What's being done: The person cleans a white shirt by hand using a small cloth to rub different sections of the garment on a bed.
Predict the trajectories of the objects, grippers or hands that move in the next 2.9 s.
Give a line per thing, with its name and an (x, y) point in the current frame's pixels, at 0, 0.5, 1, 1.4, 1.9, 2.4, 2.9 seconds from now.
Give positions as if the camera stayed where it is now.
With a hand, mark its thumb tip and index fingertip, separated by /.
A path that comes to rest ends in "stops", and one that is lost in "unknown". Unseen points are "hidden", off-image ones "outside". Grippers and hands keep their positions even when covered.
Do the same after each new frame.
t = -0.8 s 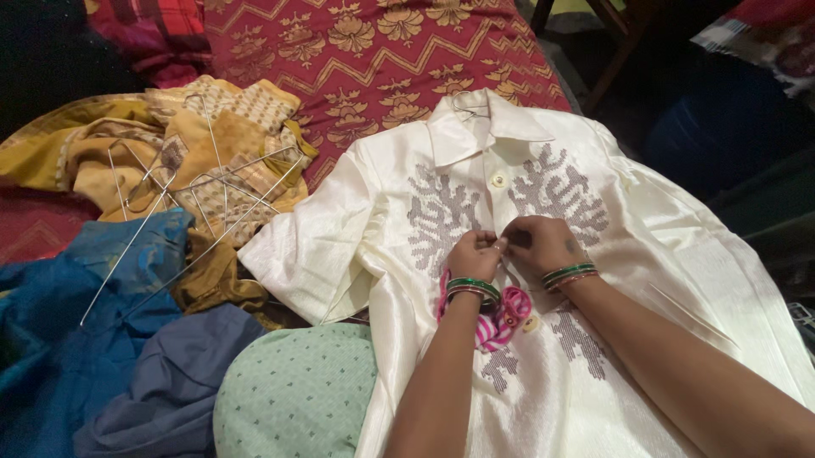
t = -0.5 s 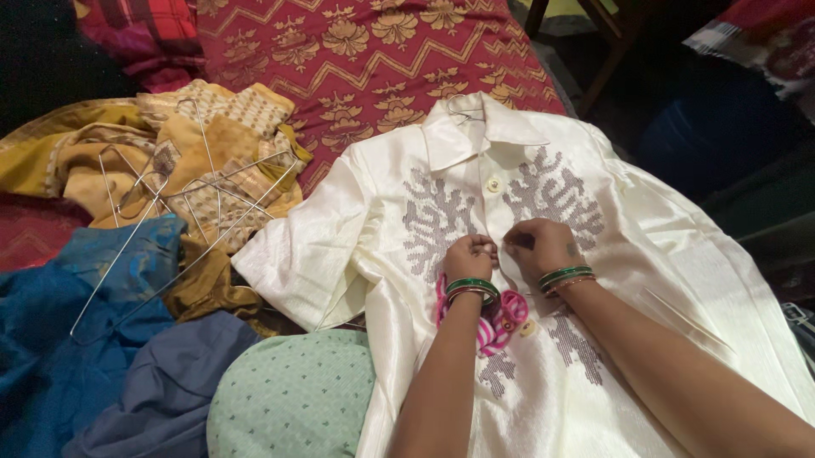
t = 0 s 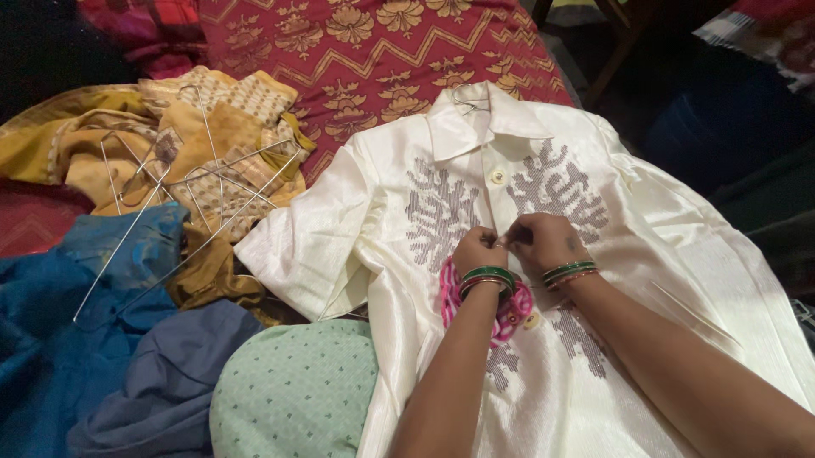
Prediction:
left hand: (503, 238)/(493, 238) (492, 240)/(483, 238) (492, 240)/(488, 241) (493, 239)/(488, 239) (488, 250)/(482, 249) (485, 243)/(481, 242) (496, 251)/(488, 248)

